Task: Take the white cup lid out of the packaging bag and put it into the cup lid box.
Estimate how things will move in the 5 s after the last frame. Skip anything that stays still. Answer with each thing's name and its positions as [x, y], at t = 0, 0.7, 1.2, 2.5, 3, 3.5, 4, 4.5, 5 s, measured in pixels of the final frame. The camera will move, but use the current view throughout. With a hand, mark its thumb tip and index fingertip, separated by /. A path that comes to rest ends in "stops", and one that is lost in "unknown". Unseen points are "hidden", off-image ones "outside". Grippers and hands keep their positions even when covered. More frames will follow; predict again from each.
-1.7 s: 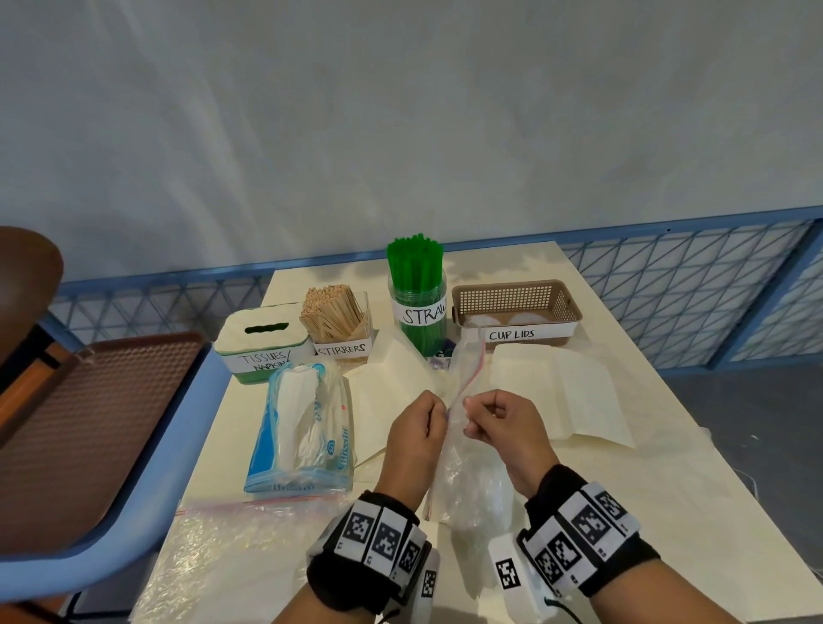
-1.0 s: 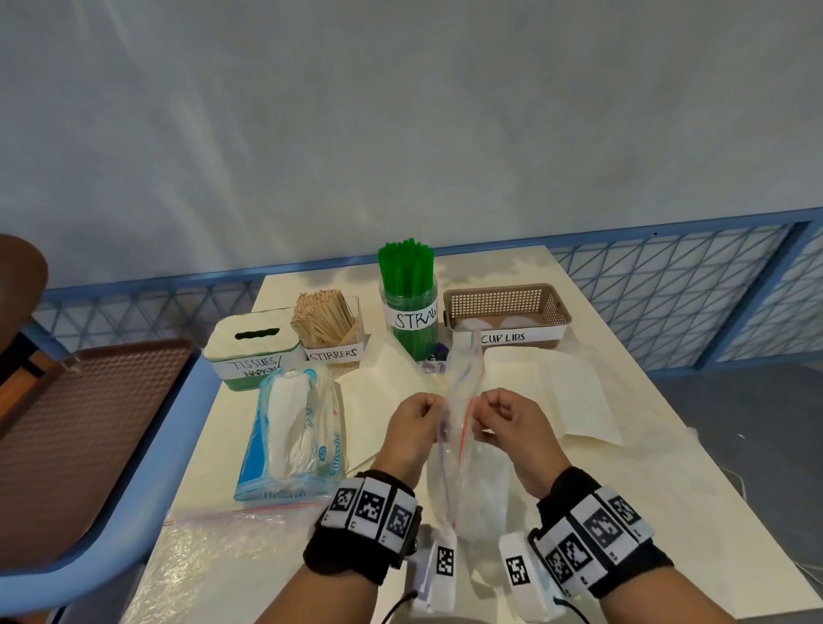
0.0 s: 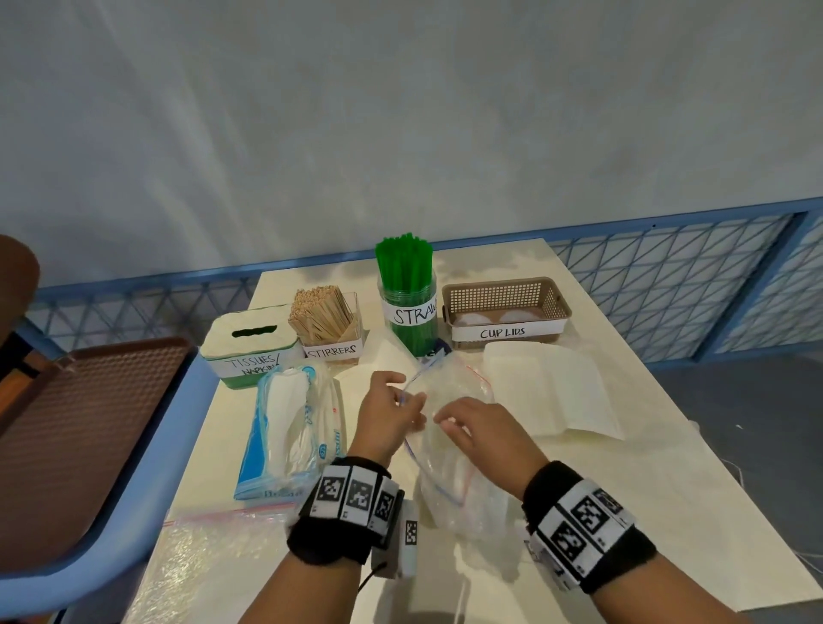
clear zip bag with red and blue seal: [459, 466] [484, 455] [488, 474] [487, 470] [465, 468] [477, 451] stops
stack of white cup lids: hidden [465, 427] [465, 427] [481, 400] [456, 403] [450, 315] [463, 263] [491, 284] [473, 304]
left hand: [422, 393]/[405, 381] [421, 414]/[422, 413] [436, 400]/[440, 403] [469, 393]/[480, 350] [424, 378]/[438, 367] [424, 275]/[438, 335] [453, 246]/[456, 256] [476, 252]/[478, 285] [467, 300]/[460, 312]
right hand: [442, 416]/[432, 413] [495, 435]/[498, 370] [453, 426]/[481, 402] [453, 418]/[484, 386] [454, 418]/[477, 370] [456, 350]/[451, 285] [469, 252]/[492, 217] [488, 271]/[493, 275] [470, 298]/[473, 304]

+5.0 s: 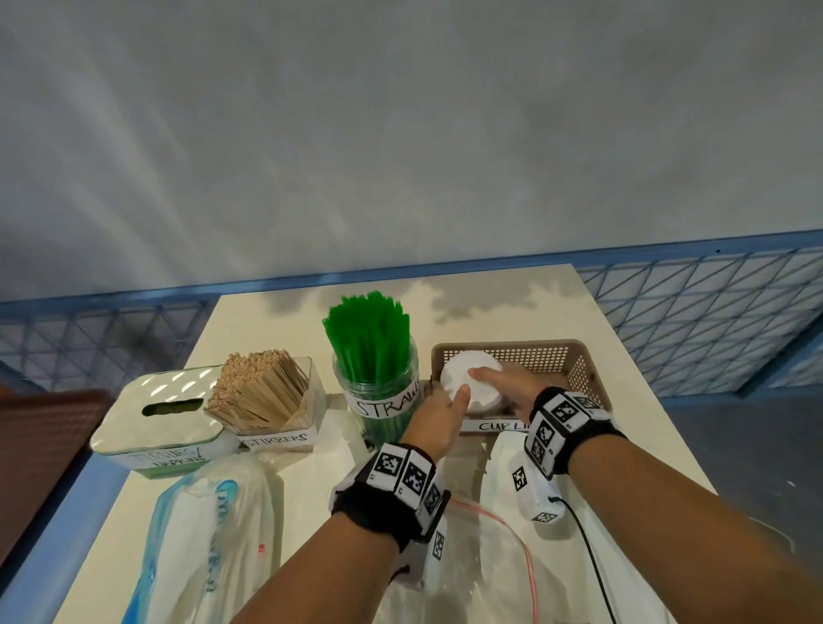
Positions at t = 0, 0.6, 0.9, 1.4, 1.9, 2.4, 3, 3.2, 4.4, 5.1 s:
clear zip bag with red and blue seal: [476, 573] [476, 573] [476, 573] [472, 590] [473, 582] [456, 599] [457, 563] [459, 583] [462, 615] [460, 601]
stack of white cup lids: outside outside outside outside outside outside outside outside [466, 614] [472, 470]
left hand: [461, 385]/[452, 391] [464, 384]/[454, 393] [463, 400]/[441, 370] outside outside outside outside/[397, 612] [361, 605]/[361, 577] [389, 590]/[402, 530] [466, 391]/[477, 415]
right hand: [467, 371]/[472, 374] [474, 348]/[508, 343] [469, 424]/[465, 419] outside outside outside outside/[440, 609] outside/[468, 599] [464, 600]/[487, 544] [490, 493]/[463, 424]

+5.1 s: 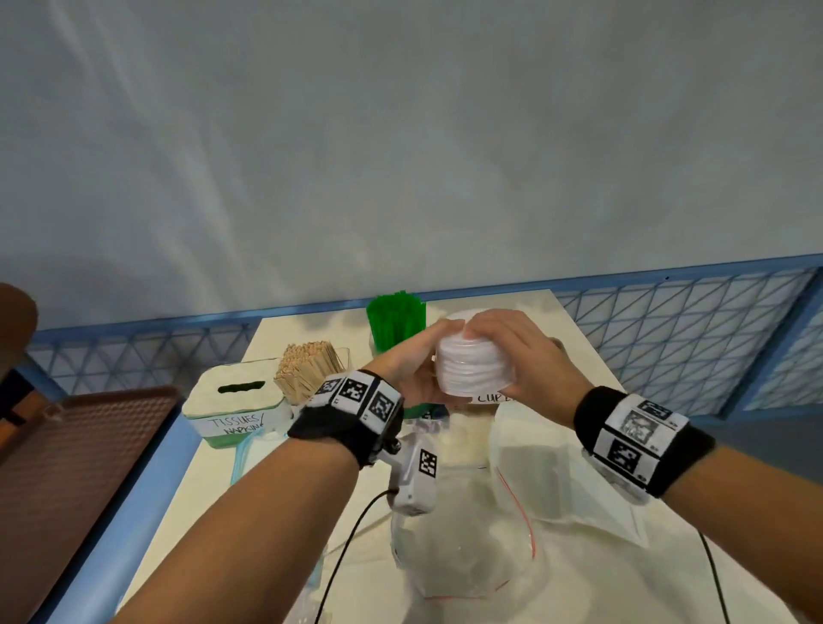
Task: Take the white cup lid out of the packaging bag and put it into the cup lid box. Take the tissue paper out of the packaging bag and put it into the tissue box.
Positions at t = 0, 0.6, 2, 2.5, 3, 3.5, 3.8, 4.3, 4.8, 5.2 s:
clear zip bag with red and blue seal: [465, 540] [465, 540] [465, 540] [465, 540] [465, 540] [411, 451] [334, 399] [339, 420] [328, 452] [318, 424]
stack of white cup lids: [472, 363] [524, 316] [521, 364] stops
left hand: [467, 322]/[475, 351] [510, 298]/[497, 316] [476, 390]/[452, 363] [470, 389]/[455, 358] [489, 516]/[459, 505] [418, 496]/[432, 512] [336, 393]/[360, 402] [243, 419]/[257, 433] [180, 403]/[134, 390] [230, 384]/[237, 419]
right hand: [484, 390]/[465, 332] [520, 316]/[521, 316] [538, 363]/[540, 346] [539, 360]/[550, 338] [467, 484]/[460, 472] [445, 397]/[446, 382] [377, 450]/[368, 414] [376, 390]/[368, 384] [355, 376]/[353, 389] [296, 505]/[312, 365]

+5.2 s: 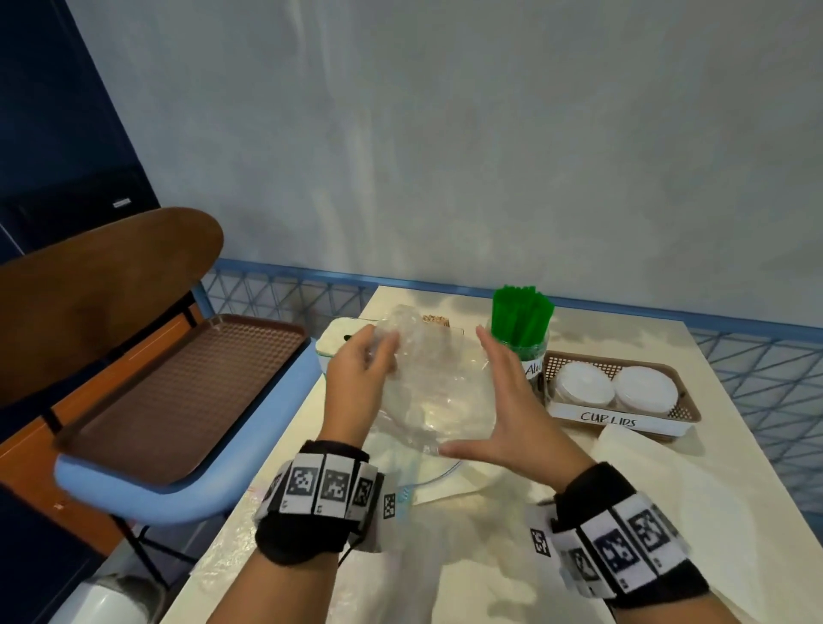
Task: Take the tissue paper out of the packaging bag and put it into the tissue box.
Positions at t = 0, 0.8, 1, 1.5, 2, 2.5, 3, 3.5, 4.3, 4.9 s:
clear zip bag with red and blue seal: [435, 389] [427, 442] [410, 445] [395, 412] [393, 410] [406, 433] [368, 404] [321, 440] [322, 567] [307, 562]
left hand: [396, 329]/[395, 360] [443, 359]/[439, 353] [408, 334]/[397, 334] [389, 317]/[386, 331] [371, 301]/[376, 315] [394, 338]/[399, 341] [282, 441]/[296, 378] [220, 391]/[241, 382] [226, 524]/[216, 560] [238, 532]/[236, 491]
right hand: [435, 446]/[467, 331] [427, 376]/[427, 367] [412, 408]/[411, 398] [411, 409]/[415, 397] [456, 456]/[463, 430] [434, 391]/[439, 405] [433, 370]/[422, 380] [348, 443]/[327, 436] [379, 570]/[369, 591] [310, 528]/[339, 476]

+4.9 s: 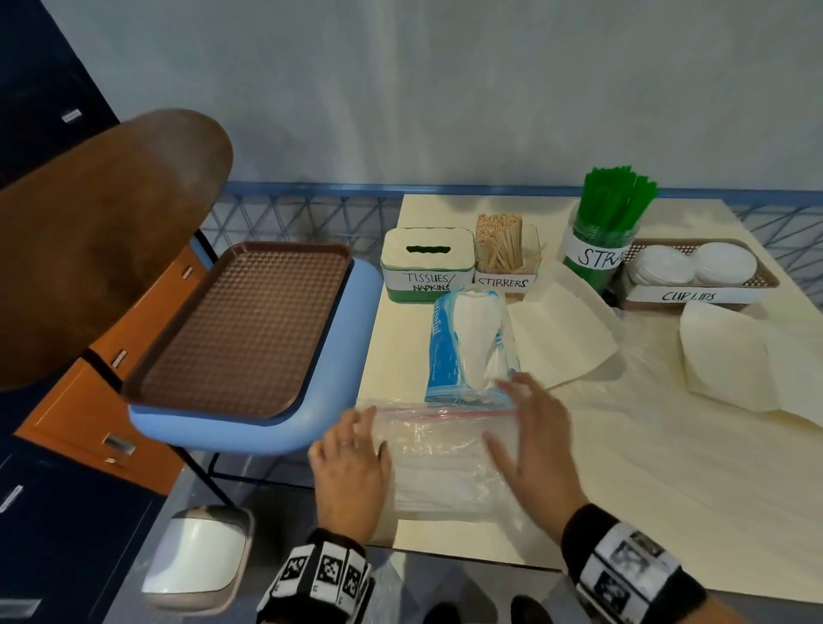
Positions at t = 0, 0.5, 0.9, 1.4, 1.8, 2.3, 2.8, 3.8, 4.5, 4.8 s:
clear zip bag with red and blue seal: [444, 461] [440, 458] [445, 453] [443, 451] [461, 443] stops
green tissue box base with label: [428, 283] [428, 283] [428, 283] [428, 283] [428, 283] [426, 281] [410, 287] [556, 441] [558, 474] [569, 470]
white slotted tissue box lid: [428, 248] [428, 248] [428, 248] [428, 248] [428, 248] [428, 242] [412, 248] [562, 375] [574, 418] [581, 413]
left hand: [385, 444]/[367, 409] [429, 450]/[417, 409] [432, 452]/[413, 419] [426, 453]/[384, 399] [368, 289]/[333, 263] [404, 247]/[369, 244] [384, 257]/[374, 258] [511, 363]/[495, 359] [533, 409]/[507, 373] [545, 377]/[524, 364]
right hand: [485, 426]/[497, 376] [430, 473]/[438, 428] [457, 475]/[461, 416] [487, 459]/[505, 405] [504, 336]/[504, 331] [445, 255]/[462, 250] [433, 257]/[449, 241] [604, 378]/[634, 362] [579, 427]/[566, 435] [574, 412]/[577, 431]

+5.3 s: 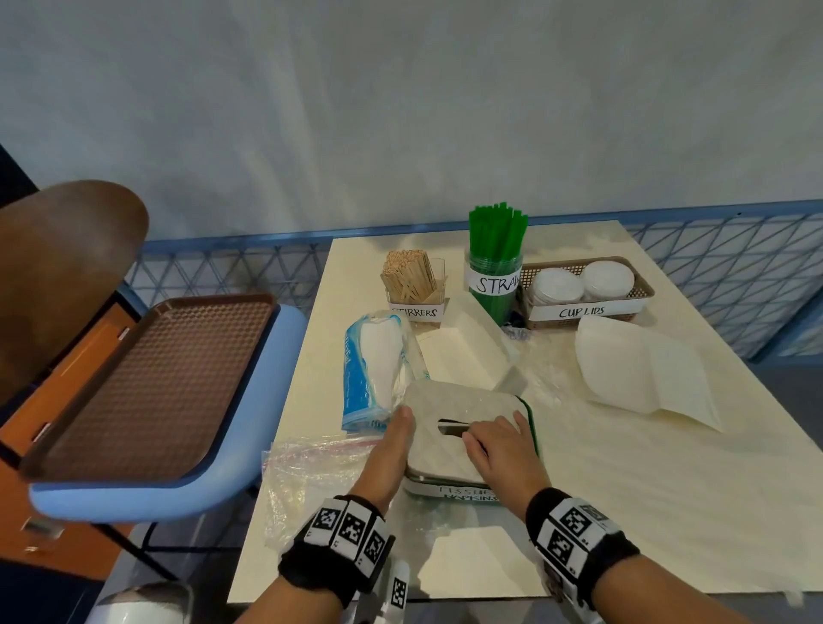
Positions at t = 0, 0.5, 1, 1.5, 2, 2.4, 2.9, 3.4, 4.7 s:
green tissue box base with label: [460, 491] [469, 444] stops
white slotted tissue box lid: [465, 427] [487, 400] [627, 431] [625, 460] [618, 459] stops
blue and clear pack of tissues: [381, 368] [381, 368] [381, 368] [381, 368] [381, 368] [378, 363] [364, 349] [325, 455] [322, 457]
left hand: [410, 406]/[430, 412] [473, 357]/[459, 352] [576, 417]/[567, 407] [584, 459]/[568, 458] [509, 325]/[489, 301] [367, 364]/[336, 366] [357, 352]/[338, 341] [316, 470]/[292, 451] [314, 459]/[279, 391]
right hand: [463, 430]/[471, 452] [504, 409]/[518, 388] [668, 431]/[676, 415] [674, 465]/[672, 440] [538, 373]/[548, 346] [382, 344]/[409, 343] [361, 355]/[382, 354] [322, 438]/[340, 395] [324, 439]/[348, 398]

